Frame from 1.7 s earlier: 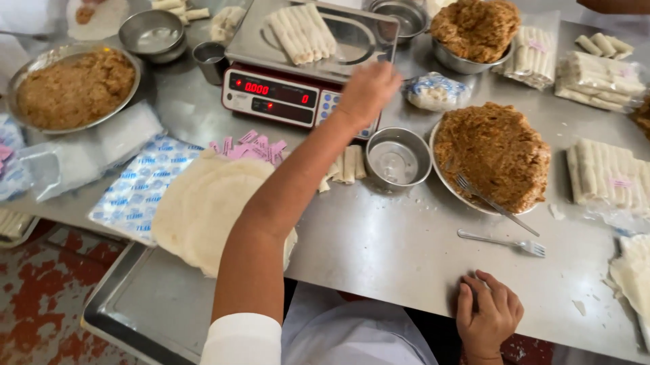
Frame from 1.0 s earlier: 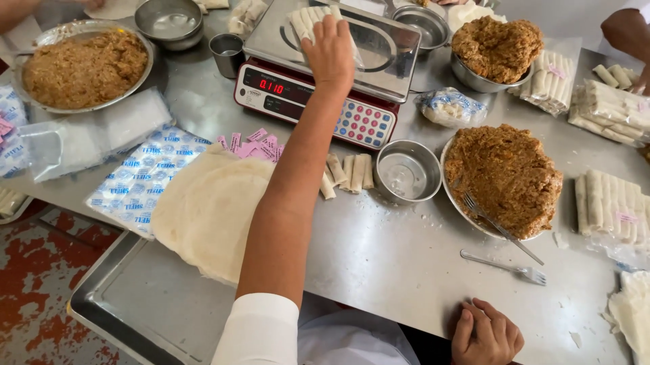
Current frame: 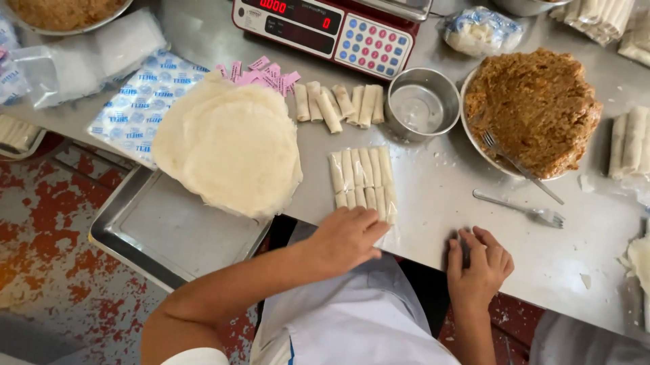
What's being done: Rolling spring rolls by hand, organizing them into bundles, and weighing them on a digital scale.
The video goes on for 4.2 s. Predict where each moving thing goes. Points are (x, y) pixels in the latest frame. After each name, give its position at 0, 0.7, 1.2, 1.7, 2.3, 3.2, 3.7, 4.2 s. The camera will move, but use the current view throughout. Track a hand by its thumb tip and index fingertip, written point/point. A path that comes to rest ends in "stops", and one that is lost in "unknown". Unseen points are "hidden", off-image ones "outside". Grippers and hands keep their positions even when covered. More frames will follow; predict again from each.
small pink paper label: hidden hidden (309, 90) (396, 206) (398, 193) (393, 191) (387, 188) (410, 192)
left hand: (381, 246)/(384, 223) (287, 83)/(287, 75) (308, 92)/(308, 79) (392, 204)/(391, 195) (276, 82)/(285, 74) (385, 193)/(382, 192) (380, 185)/(375, 181) (395, 205)/(391, 197)
right hand: (457, 237)/(464, 230) (460, 237)/(461, 233) (463, 233)/(469, 227) (405, 206)/(418, 198) (413, 200)/(417, 194) (421, 212)/(424, 209) (421, 224)/(411, 212) (409, 229)/(412, 198)

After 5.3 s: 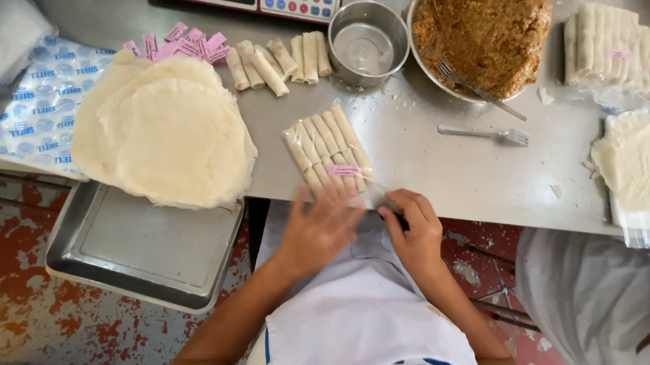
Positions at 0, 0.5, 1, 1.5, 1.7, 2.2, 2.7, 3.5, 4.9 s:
clear bag of spring rolls: (327, 155) (327, 159) (326, 168) (290, 225) (222, 265) (106, 231) (98, 235) stops
small pink paper label: (345, 170) (342, 169) (336, 178) (288, 237) (218, 278) (104, 239) (93, 248) stops
thick round layer of wrappers: (184, 144) (184, 144) (184, 144) (184, 144) (184, 144) (184, 144) (184, 144) (257, 152) (321, 143)
thin round spring roll wrapper: hidden hidden hidden hidden hidden hidden hidden (255, 154) (321, 149)
left hand: (356, 233)/(358, 210) (356, 246)/(348, 228) (338, 239)/(348, 219) (269, 247)/(275, 254) (179, 275)/(192, 285) (74, 254)/(84, 256) (174, 209)/(160, 192) (281, 197)/(272, 182) (308, 187)/(305, 186)
right hand: (376, 211)/(386, 193) (332, 214)/(340, 193) (346, 221)/(341, 217) (268, 295)/(263, 292) (293, 274)/(283, 266) (322, 227)/(312, 221) (304, 178)/(296, 171) (314, 168)/(299, 171) (337, 171)/(332, 175)

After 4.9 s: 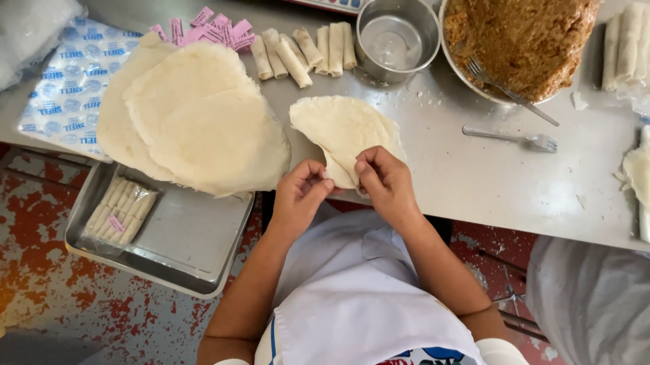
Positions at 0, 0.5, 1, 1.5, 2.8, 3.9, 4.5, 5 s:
thick round layer of wrappers: (346, 135) (343, 141) (330, 121) (219, 113) (233, 114) stops
thin creased spring roll wrapper: hidden hidden hidden hidden hidden (340, 162) (246, 146) (245, 149)
thin round spring roll wrapper: (346, 141) (339, 154) (229, 175) (204, 281) (384, 153) (406, 154) (414, 160) (413, 158)
left hand: (331, 178)/(328, 177) (332, 165)/(318, 159) (185, 208)/(181, 193) (241, 249)/(238, 204) (349, 190)/(332, 150) (316, 151)/(305, 152) (307, 156)/(302, 144) (371, 139)/(364, 137)
right hand: (361, 164)/(355, 168) (362, 160)/(355, 167) (377, 90)/(378, 86) (273, 142)/(270, 92) (372, 184)/(371, 174) (439, 143)/(439, 146) (454, 161)/(463, 149) (401, 199)/(404, 188)

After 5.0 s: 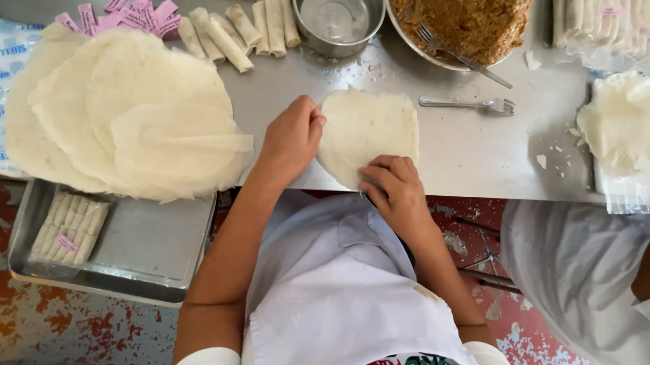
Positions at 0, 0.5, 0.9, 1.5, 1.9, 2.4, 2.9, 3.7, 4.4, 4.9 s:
thin round spring roll wrapper: (368, 137) (367, 137) (368, 137) (371, 140) (368, 145) (343, 140) (389, 174) (350, 128) stops
left hand: (323, 121)/(314, 120) (319, 143)/(314, 121) (325, 145)/(322, 119) (329, 153)/(327, 119) (325, 156)/(324, 127) (367, 199)/(370, 172) (341, 171)/(336, 161) (303, 160)/(299, 131) (308, 157)/(304, 123) (307, 154)/(298, 116)
right hand: (360, 181)/(361, 169) (326, 149)/(333, 145) (336, 149)/(338, 149) (337, 144)/(336, 152) (342, 138)/(338, 147) (465, 117)/(457, 121) (421, 128)/(418, 127) (321, 161)/(322, 152) (317, 151)/(316, 152) (307, 164)/(319, 149)

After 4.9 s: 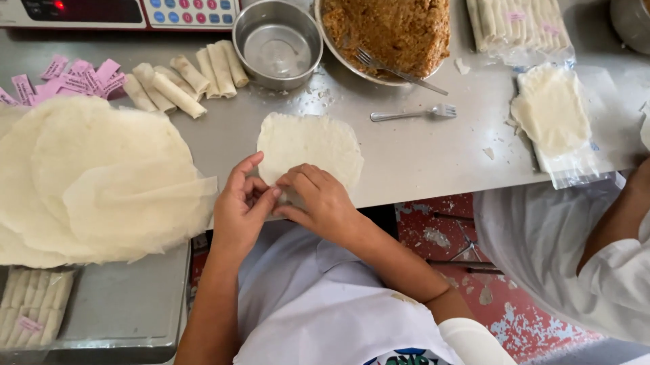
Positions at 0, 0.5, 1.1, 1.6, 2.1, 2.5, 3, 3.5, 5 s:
thin round spring roll wrapper: (309, 157) (309, 159) (306, 162) (302, 160) (304, 161) (303, 160) (303, 160) (303, 167) (290, 156)
left hand: (273, 191)/(258, 157) (292, 190)/(282, 175) (275, 184)/(283, 184) (279, 183)/(282, 185) (292, 186)/(271, 169) (285, 177)/(285, 176) (282, 176)/(284, 177) (290, 178)/(302, 150) (266, 177)/(258, 164)
right hand: (274, 201)/(283, 184) (303, 176)/(299, 176) (304, 174)/(301, 181) (294, 192)/(294, 171) (297, 184)/(292, 173) (298, 185)/(295, 175) (301, 185)/(301, 176) (288, 195)/(293, 177) (290, 164)/(284, 162)

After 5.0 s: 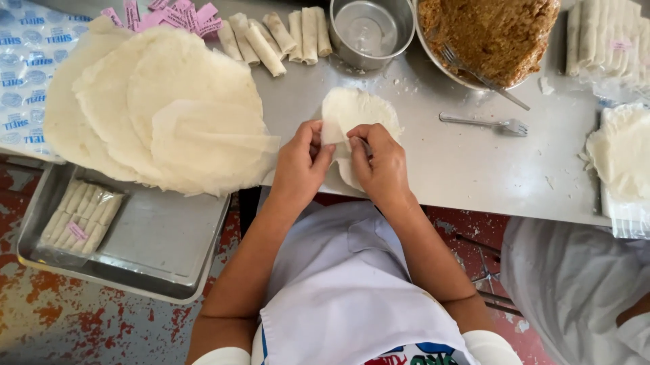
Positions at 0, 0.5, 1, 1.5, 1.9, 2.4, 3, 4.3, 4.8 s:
thin round spring roll wrapper: (360, 132) (357, 134) (360, 134) (358, 140) (356, 144) (355, 155) (351, 162) (343, 155) (350, 135)
left hand: (331, 146)/(326, 132) (330, 148)/(332, 144) (326, 152)/(329, 145) (322, 145)/(330, 137) (322, 154)/(336, 142) (331, 142)/(335, 131) (340, 137)/(336, 129) (317, 118)/(319, 113) (295, 117)/(284, 112)
right hand: (357, 140)/(351, 136) (346, 133)/(344, 133) (348, 133)/(341, 128) (360, 130)/(356, 124) (367, 129)/(362, 121) (354, 148)/(352, 132) (360, 139)/(363, 131) (361, 127)/(373, 126) (387, 115)/(397, 120)

